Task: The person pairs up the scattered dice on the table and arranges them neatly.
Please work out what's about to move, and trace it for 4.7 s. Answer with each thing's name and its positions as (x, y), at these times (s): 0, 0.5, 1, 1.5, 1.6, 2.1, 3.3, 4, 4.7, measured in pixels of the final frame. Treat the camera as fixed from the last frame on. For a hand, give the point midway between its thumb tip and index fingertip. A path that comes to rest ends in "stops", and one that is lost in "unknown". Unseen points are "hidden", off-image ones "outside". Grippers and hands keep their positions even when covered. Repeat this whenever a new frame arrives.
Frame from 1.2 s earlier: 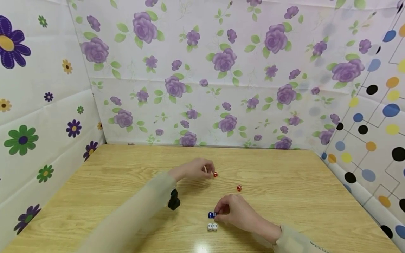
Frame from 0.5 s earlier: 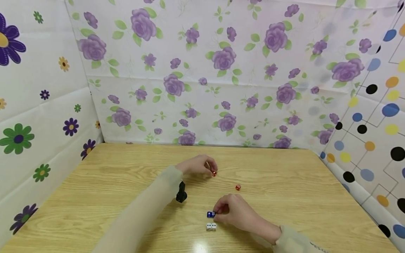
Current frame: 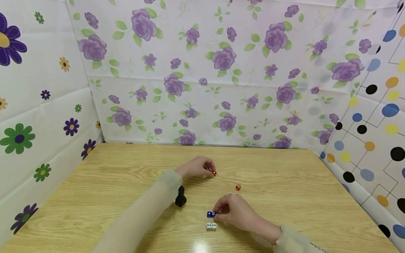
red die: (215, 173) (214, 178) (210, 187) (210, 192) (210, 192) (209, 197) (209, 202) stops
left hand: (212, 172) (211, 178) (207, 186) (206, 191) (206, 191) (206, 197) (206, 202) stops
right hand: (211, 214) (211, 214) (211, 213) (211, 213) (211, 214) (211, 213) (211, 213) (216, 208) (235, 185)

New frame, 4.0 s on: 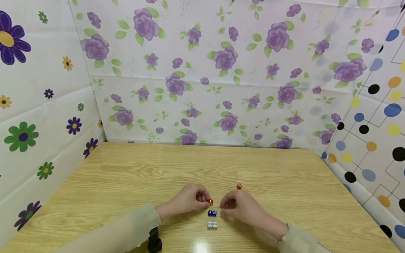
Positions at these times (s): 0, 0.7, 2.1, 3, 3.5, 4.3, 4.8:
red die: (239, 186) (239, 187) (229, 195) (217, 202) stops
right hand: (217, 207) (236, 184) (226, 193) (215, 201) stops

